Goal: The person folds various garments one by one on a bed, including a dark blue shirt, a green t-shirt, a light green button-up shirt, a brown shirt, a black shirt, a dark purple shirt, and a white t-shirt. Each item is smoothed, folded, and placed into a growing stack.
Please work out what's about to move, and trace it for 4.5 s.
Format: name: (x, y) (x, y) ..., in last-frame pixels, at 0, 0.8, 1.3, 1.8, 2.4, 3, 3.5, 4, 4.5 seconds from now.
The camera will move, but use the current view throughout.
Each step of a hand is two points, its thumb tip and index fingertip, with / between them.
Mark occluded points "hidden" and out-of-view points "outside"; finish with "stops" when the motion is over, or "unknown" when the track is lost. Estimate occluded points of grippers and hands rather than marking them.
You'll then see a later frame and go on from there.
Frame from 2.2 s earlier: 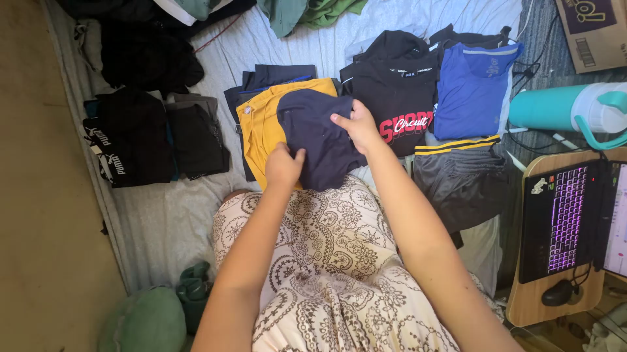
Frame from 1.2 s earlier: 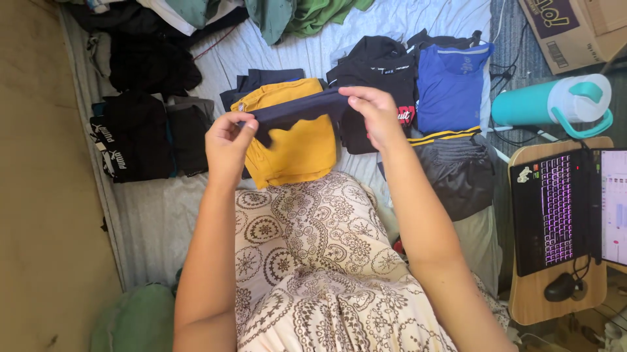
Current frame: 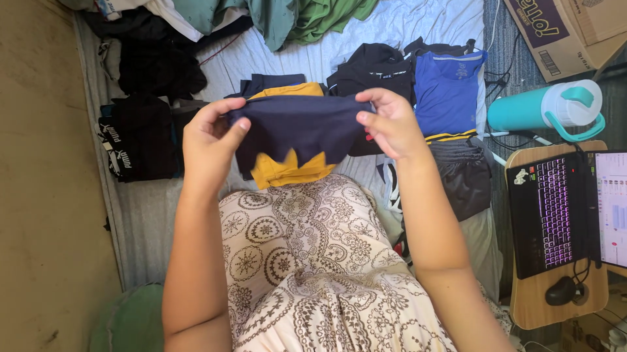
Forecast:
small navy blue garment: (297, 127) (312, 150) (300, 173) (230, 174) (201, 151) stops
left hand: (247, 121)/(243, 103) (267, 129)/(275, 130) (295, 168)/(295, 159) (215, 188)/(212, 166) (211, 175)/(213, 167) (198, 138)/(198, 125) (234, 135)/(218, 107) (289, 149)/(288, 113) (286, 146)/(285, 111)
right hand: (360, 118)/(361, 99) (354, 122)/(354, 124) (316, 166)/(315, 141) (237, 162)/(239, 152) (262, 193)/(259, 188) (271, 196)/(267, 192) (295, 155)/(290, 149) (329, 48)/(320, 37) (334, 41)/(333, 41)

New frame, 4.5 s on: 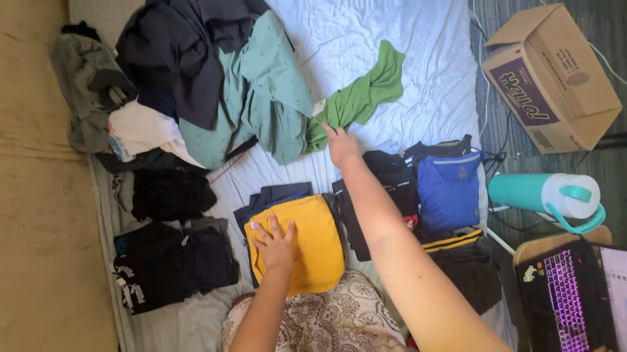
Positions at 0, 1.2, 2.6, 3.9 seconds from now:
green printed t-shirt: (359, 98) (344, 278) (360, 270) outside
left hand: (295, 256)/(291, 220) (494, 334)/(466, 297) outside/(177, 335) outside
right hand: (335, 147)/(334, 146) (374, 276)/(387, 244) outside (360, 270)/(357, 212)

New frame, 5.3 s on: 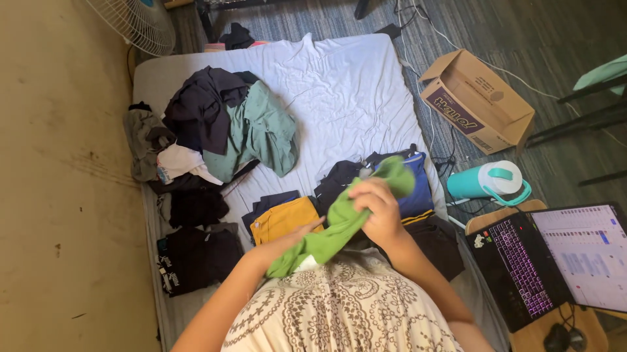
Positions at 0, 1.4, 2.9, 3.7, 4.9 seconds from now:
green printed t-shirt: (338, 223) (297, 201) (295, 120) (299, 134) (283, 155)
left hand: (315, 233)/(324, 227) (235, 188)/(253, 182) (144, 87)/(147, 81) (151, 127)/(142, 118) (269, 136)/(251, 127)
right hand: (355, 208)/(363, 208) (385, 165)/(354, 160) (448, 75)/(450, 67) (447, 109)/(453, 101) (356, 161)/(357, 154)

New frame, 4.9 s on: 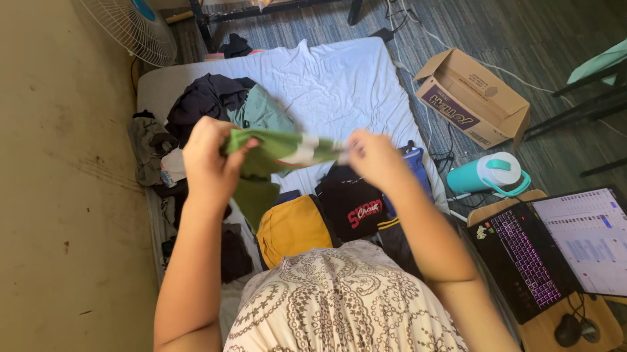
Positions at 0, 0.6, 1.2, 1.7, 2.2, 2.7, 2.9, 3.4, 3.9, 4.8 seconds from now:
green printed t-shirt: (272, 158) (316, 259) (305, 212) (321, 177) (343, 184) (339, 211) (335, 206) (336, 199) (311, 217) (313, 230)
left hand: (257, 140)/(238, 132) (245, 340)/(242, 314) (270, 212)/(268, 200) (277, 172)/(273, 160) (251, 179)/(307, 165) (280, 220)/(272, 167) (338, 211)/(343, 171) (312, 207)/(320, 191) (292, 217)/(299, 197) (306, 232)/(296, 213)
right hand: (346, 160)/(346, 154) (416, 241)/(404, 248) (357, 199)/(354, 187) (381, 166)/(376, 144) (401, 138)/(406, 123) (372, 205)/(355, 181) (350, 204)/(331, 189) (366, 195)/(370, 186) (353, 208)/(354, 201) (339, 225)/(341, 211)

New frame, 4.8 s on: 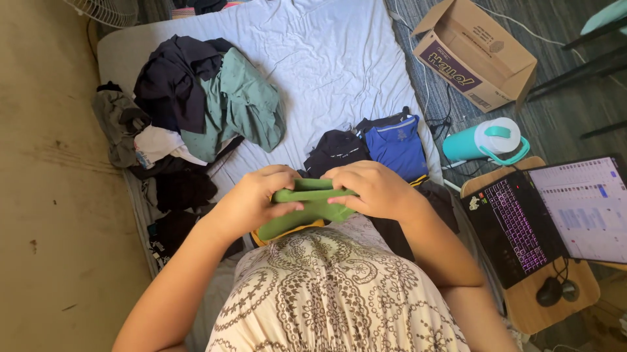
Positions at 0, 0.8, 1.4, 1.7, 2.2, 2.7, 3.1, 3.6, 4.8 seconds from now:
green printed t-shirt: (309, 205) (345, 212) (436, 156) (439, 114) (400, 130) stops
light green button-up shirt: (241, 106) (241, 106) (241, 106) (241, 106) (241, 106) (241, 106) (241, 106) (241, 106) (266, 188)
left hand: (301, 210)/(289, 191) (330, 202)/(326, 174) (257, 202)/(255, 195) (251, 203)/(248, 196) (249, 203)/(245, 196) (222, 280)/(219, 275) (217, 259)/(215, 253) (212, 288)/(209, 285) (219, 166)/(236, 163)
right hand: (335, 202)/(338, 187) (343, 226)/(334, 191) (434, 166)/(439, 151) (446, 135)/(461, 120) (406, 155)/(410, 149) (310, 149)/(313, 150) (322, 136)/(317, 136) (312, 148)/(310, 142) (318, 217)/(305, 214)

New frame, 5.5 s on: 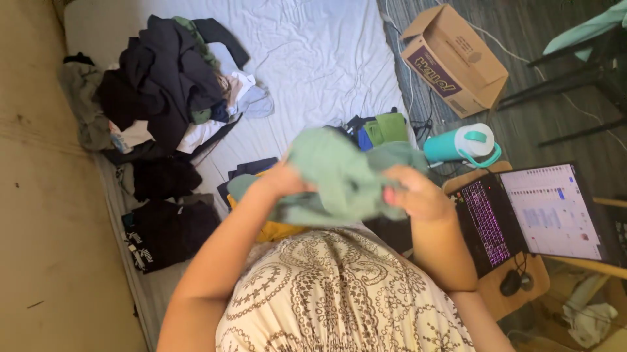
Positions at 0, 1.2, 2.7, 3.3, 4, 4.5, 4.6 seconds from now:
light green button-up shirt: (338, 178) (327, 161) (314, 165) (314, 182) (319, 176) (302, 139) (297, 119)
left hand: (325, 190)/(326, 143) (329, 179)/(333, 149) (254, 240)/(259, 227) (228, 178)/(227, 175) (230, 168)/(224, 168) (176, 124)/(171, 122) (167, 109)/(161, 109)
right hand: (398, 192)/(384, 178) (390, 152)/(371, 130) (396, 203)/(390, 197) (390, 144)/(394, 136) (389, 121)/(388, 121) (411, 66)/(410, 60) (419, 44)/(416, 40)

